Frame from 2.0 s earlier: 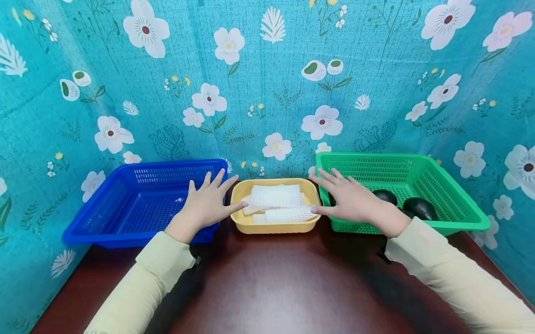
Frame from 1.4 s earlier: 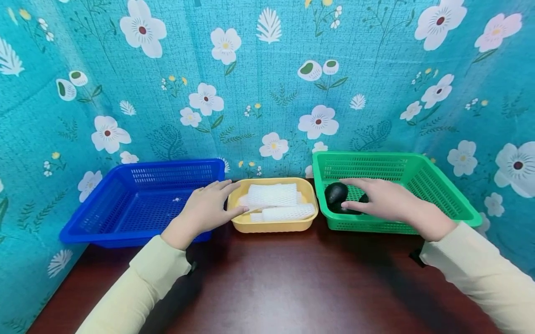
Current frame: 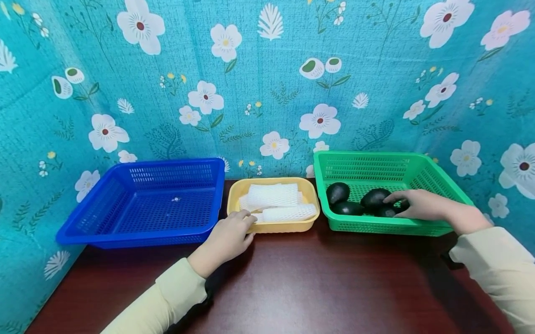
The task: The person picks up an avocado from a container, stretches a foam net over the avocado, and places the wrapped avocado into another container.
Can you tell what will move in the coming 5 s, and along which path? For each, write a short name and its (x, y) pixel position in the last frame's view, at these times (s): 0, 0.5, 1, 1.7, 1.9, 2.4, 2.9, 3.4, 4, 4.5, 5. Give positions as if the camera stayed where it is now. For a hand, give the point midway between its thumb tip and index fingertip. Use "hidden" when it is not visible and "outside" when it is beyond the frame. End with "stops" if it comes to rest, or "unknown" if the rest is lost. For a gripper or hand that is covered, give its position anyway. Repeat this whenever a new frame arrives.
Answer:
dark green avocado: (387, 212) (387, 212) (387, 212) (390, 209) (391, 206) (391, 201) (388, 197) (382, 199) (367, 209) (355, 216) (335, 223)
right hand: (394, 210) (392, 212) (392, 213) (393, 210) (392, 208) (389, 202) (386, 198) (380, 199) (363, 211) (351, 215) (332, 223)

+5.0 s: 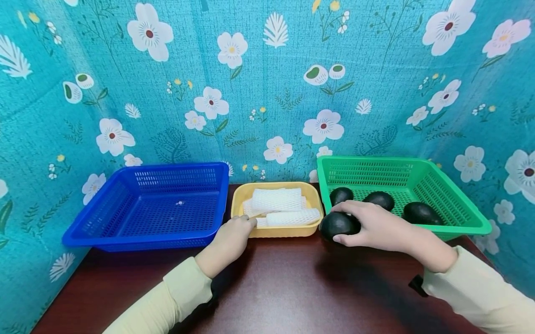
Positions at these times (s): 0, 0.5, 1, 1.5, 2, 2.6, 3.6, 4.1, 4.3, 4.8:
dark green avocado: (339, 227) (319, 245) (304, 257) (298, 262) (298, 265) (296, 267) (297, 271) stops
left hand: (255, 228) (256, 228) (257, 228) (256, 228) (258, 228) (264, 225) (270, 203) (273, 198) stops
right hand: (336, 227) (315, 246) (302, 258) (296, 264) (295, 267) (295, 266) (296, 270) (299, 260) (300, 256) (308, 244)

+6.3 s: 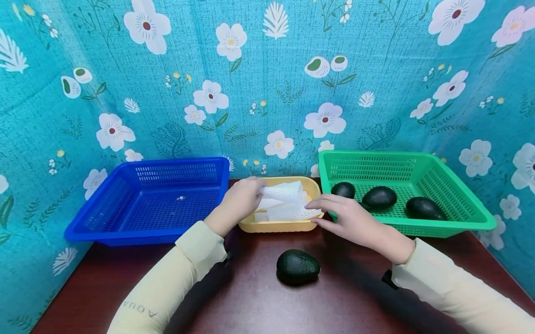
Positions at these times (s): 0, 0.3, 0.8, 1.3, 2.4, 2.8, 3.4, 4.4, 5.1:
white foam net sleeve: (279, 193) (278, 197) (278, 206) (276, 212) (272, 227) (270, 232) (269, 234) (270, 240) (271, 243)
left hand: (269, 190) (268, 195) (267, 206) (267, 213) (273, 229) (269, 231) (264, 232) (277, 235) (266, 234)
right hand: (314, 217) (313, 215) (306, 219) (300, 226) (295, 235) (295, 239) (301, 243) (289, 247) (297, 247)

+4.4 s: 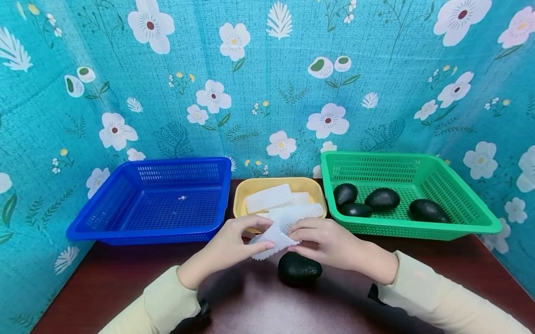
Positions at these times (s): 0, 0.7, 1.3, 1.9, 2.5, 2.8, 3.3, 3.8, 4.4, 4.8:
white foam net sleeve: (273, 241) (273, 244) (274, 243) (272, 239) (270, 234) (263, 229) (253, 231) (250, 238) (249, 246) (249, 246)
left hand: (279, 236) (268, 235) (265, 234) (279, 238) (280, 236) (273, 232) (261, 236) (255, 242) (254, 250) (254, 250)
right hand: (291, 248) (299, 249) (304, 251) (296, 248) (292, 246) (293, 236) (302, 239) (304, 262) (301, 270) (303, 269)

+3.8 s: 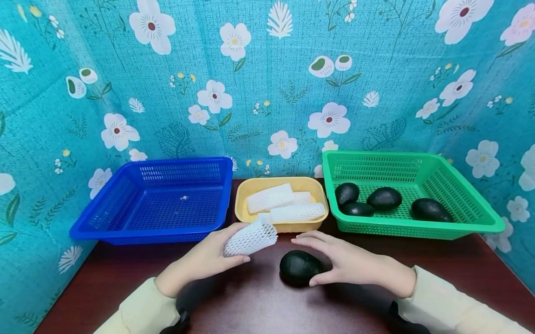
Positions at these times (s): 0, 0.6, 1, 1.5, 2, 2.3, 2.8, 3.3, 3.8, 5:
dark green avocado: (301, 268) (302, 269) (303, 269) (306, 260) (307, 243) (303, 241) (300, 241) (296, 241) (292, 240) (286, 244)
white foam net sleeve: (251, 238) (250, 245) (250, 245) (248, 241) (254, 244) (257, 245) (261, 245) (266, 243) (269, 241) (276, 245)
left hand: (256, 241) (255, 250) (255, 249) (253, 246) (258, 248) (262, 250) (267, 248) (272, 243) (278, 241) (286, 245)
right hand: (305, 262) (303, 269) (305, 268) (309, 259) (311, 245) (307, 244) (303, 244) (298, 243) (296, 242) (302, 249)

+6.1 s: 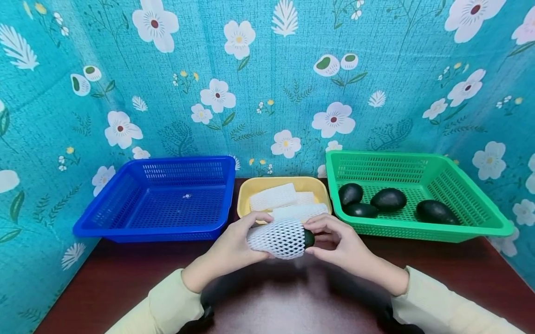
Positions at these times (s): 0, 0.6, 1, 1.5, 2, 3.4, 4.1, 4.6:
dark green avocado: (288, 238) (284, 241) (283, 240) (283, 244) (281, 238) (279, 238) (275, 234) (271, 232)
right hand: (310, 240) (310, 243) (310, 243) (311, 244) (311, 238) (310, 243) (312, 233) (339, 215)

